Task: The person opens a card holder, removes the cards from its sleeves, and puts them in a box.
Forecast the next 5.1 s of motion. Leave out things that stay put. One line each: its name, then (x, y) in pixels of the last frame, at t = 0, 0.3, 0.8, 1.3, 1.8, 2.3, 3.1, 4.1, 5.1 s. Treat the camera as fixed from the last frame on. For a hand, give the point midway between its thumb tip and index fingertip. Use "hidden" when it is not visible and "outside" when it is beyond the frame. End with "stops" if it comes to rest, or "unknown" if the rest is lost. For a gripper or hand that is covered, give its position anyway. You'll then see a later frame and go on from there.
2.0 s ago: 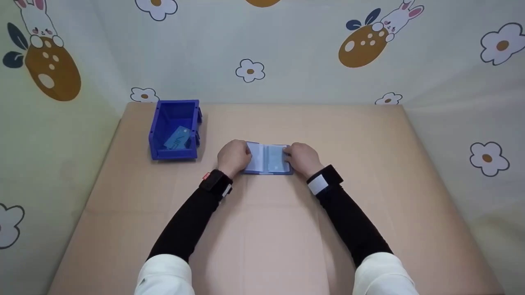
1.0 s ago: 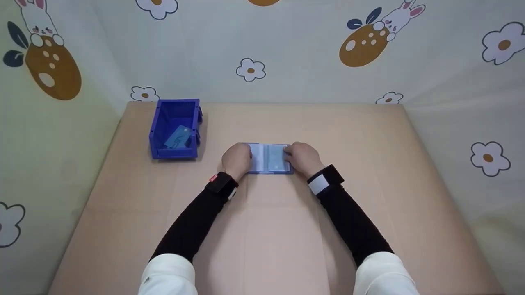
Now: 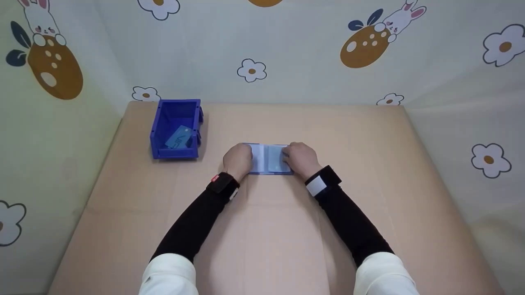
left hand: (243, 161) (244, 161) (244, 161) (244, 161) (244, 161) (251, 161) (263, 167) (249, 165) (238, 163)
right hand: (281, 159) (280, 162) (276, 163) (272, 162) (271, 162) (270, 162) (269, 162) (275, 162) (275, 161)

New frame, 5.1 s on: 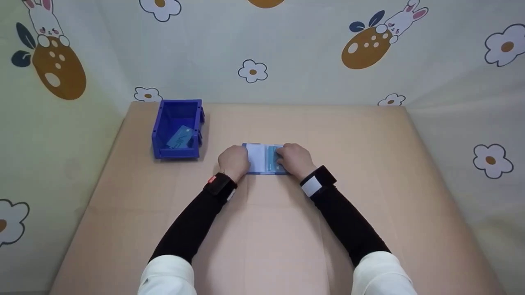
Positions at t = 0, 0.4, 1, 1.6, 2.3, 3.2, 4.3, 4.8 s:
teal VIP card: (276, 159) (276, 159) (276, 159) (276, 159) (276, 159) (277, 160) (271, 158) (265, 157)
left hand: (239, 163) (240, 163) (240, 164) (245, 162) (260, 162) (262, 165) (257, 165) (249, 161)

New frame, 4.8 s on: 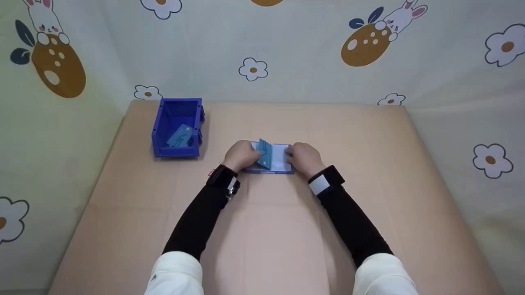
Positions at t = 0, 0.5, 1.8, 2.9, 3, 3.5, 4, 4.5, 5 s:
teal VIP card: (264, 154) (261, 145) (176, 116) hidden hidden (179, 136) stops
left hand: (248, 158) (241, 150) (157, 126) (179, 134) (187, 134) (224, 145) (241, 159) stops

